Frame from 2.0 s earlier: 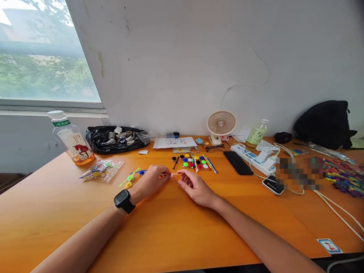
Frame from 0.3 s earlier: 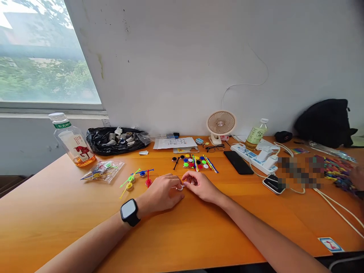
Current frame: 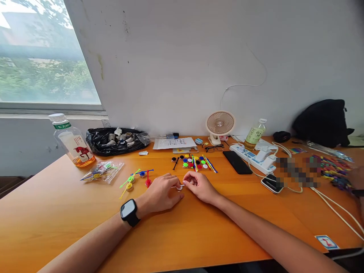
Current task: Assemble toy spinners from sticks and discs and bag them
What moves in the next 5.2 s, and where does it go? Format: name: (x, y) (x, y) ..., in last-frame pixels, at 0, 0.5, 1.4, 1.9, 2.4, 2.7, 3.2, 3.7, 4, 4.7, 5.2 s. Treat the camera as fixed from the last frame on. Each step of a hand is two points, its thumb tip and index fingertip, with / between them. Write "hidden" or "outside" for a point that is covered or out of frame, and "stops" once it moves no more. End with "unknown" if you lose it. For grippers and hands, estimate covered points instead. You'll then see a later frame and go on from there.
white toy spinner: (180, 187) (180, 186) (180, 186) (180, 186) (180, 186) (180, 186) (180, 186) (179, 181) (168, 180) (135, 176) (135, 176)
black spinner stick: (176, 163) (176, 163) (176, 163) (176, 163) (176, 163) (176, 163) (176, 163) (176, 163) (176, 163) (176, 163) (173, 183)
left hand: (182, 195)/(182, 189) (175, 177)/(178, 172) (158, 177)/(167, 176) (163, 177)/(170, 177) (172, 205)/(175, 170) (172, 206)/(175, 170) (173, 205)/(176, 171) (179, 192)/(179, 191) (157, 172)/(150, 178) (169, 179)/(165, 168) (169, 179)/(175, 171)
right hand: (183, 181)/(184, 182) (196, 164)/(195, 176) (193, 175)/(195, 181) (194, 182)/(190, 181) (191, 205)/(184, 175) (190, 207)/(184, 173) (189, 205)/(184, 172) (189, 203)/(185, 172) (185, 200)/(183, 173) (174, 182)/(171, 172) (181, 175)/(174, 174)

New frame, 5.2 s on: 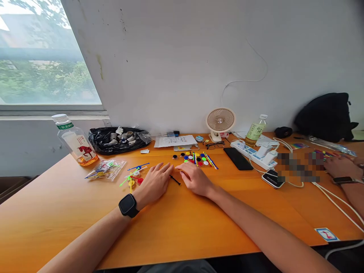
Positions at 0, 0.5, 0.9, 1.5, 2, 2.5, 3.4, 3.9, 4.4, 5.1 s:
black spinner stick: (175, 180) (177, 167) (171, 163) (178, 155) (179, 160) stops
left hand: (170, 177)/(176, 169) (173, 171)/(173, 173) (175, 167)/(173, 169) (176, 177)/(177, 176) (178, 181)/(177, 183) (177, 177)/(174, 172) (178, 180)/(179, 169) (174, 175)/(174, 164) stops
right hand: (182, 173)/(175, 171) (188, 165)/(187, 166) (178, 181)/(173, 177) (180, 175)/(177, 168) (180, 175)/(180, 172) stops

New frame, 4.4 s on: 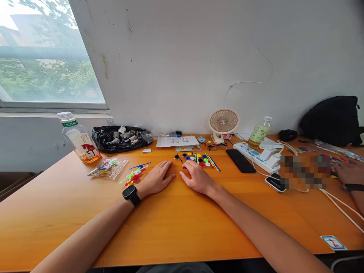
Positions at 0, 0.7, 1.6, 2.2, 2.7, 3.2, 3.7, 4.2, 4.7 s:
black spinner stick: (181, 160) (181, 161) (181, 160) (181, 161) (184, 168) (184, 177) (179, 176) stops
black spinner disc: (176, 157) (176, 157) (176, 157) (176, 157) (179, 163) (180, 179) stops
left hand: (175, 175)/(175, 162) (175, 175)/(175, 164) (175, 175)/(175, 165) (175, 175)/(175, 165) (175, 175)/(173, 158) (181, 188)/(182, 166) (179, 179)/(183, 176) (178, 179)/(185, 179) (182, 185)/(182, 183)
right hand: (182, 172)/(182, 171) (181, 174)/(182, 172) (182, 173)/(181, 169) (181, 173)/(182, 171) (182, 171)/(191, 177) (184, 170)/(201, 176) (182, 167)/(194, 176) (181, 170)/(193, 176) (181, 171)/(189, 177)

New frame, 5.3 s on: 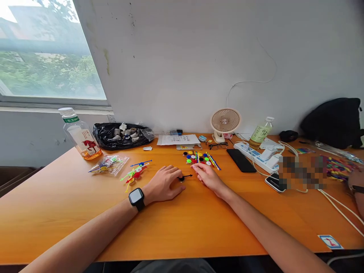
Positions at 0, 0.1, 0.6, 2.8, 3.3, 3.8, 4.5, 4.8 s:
left hand: (185, 188)/(183, 181) (184, 188)/(183, 179) (173, 164)/(173, 157) (218, 252)/(220, 229) outside/(230, 237) (179, 178)/(177, 179) (188, 186)/(190, 171) (188, 187)/(189, 171)
right hand: (192, 164)/(190, 168) (192, 165)/(190, 169) (198, 158)/(209, 173) unknown

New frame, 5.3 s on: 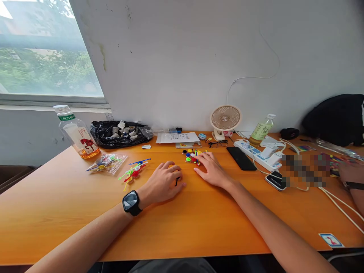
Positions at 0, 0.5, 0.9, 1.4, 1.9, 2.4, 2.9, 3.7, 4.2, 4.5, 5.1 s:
white toy spinner: (137, 167) hidden hidden hidden hidden hidden (183, 182) stops
black spinner stick: (177, 180) (164, 174) (155, 169) (160, 167) (164, 166) (187, 186) (197, 186) stops
black spinner disc: (178, 178) (165, 174) (155, 171) (157, 168) (163, 167) (190, 184) (196, 188) stops
bunch of colorful toy spinners: (134, 171) (134, 171) (141, 170) (148, 168) (154, 167) (177, 184) (183, 183) (179, 186) stops
empty clear plastic bag: (147, 132) (147, 132) (147, 132) (147, 132) (147, 132) (147, 132) (147, 132) (148, 130) (165, 128) (171, 137) (179, 151)
left hand: (185, 184)/(183, 181) (158, 172)/(165, 170) (153, 179)/(153, 159) (160, 172)/(161, 164) (157, 178)/(161, 161) (182, 191)/(187, 183) (185, 182)/(184, 169) (148, 128)/(147, 132) (159, 116)/(150, 114) (166, 117)/(165, 116) (174, 126)/(173, 129)
right hand: (196, 168)/(193, 158) (197, 168)/(193, 159) (197, 167)/(194, 159) (196, 168)/(193, 160) (191, 172)/(186, 162) (182, 186)/(175, 172) (187, 194)/(181, 167) (188, 191)/(185, 164) (180, 132)/(183, 121) (172, 148)/(173, 147) (183, 160)/(186, 159)

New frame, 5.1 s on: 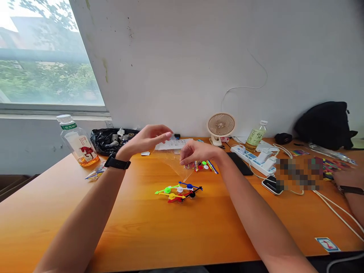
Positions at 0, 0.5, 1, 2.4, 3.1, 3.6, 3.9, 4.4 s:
empty clear plastic bag: (176, 158) (179, 151) (177, 152) (170, 166) (173, 162) (182, 139) (178, 141) (182, 150)
left hand: (172, 134)/(171, 137) (173, 154)/(175, 146) (167, 161)/(172, 153) (183, 149)/(189, 146) (174, 142)/(174, 144) (167, 127)/(167, 130) (172, 133)/(173, 132) (175, 155)/(180, 153)
right hand: (180, 167)/(184, 166) (189, 163)/(189, 162) (189, 152)/(188, 149) (176, 139)/(176, 144) (185, 132)/(179, 132) (189, 150)/(167, 136) (184, 158)/(168, 137) (184, 166)/(167, 142)

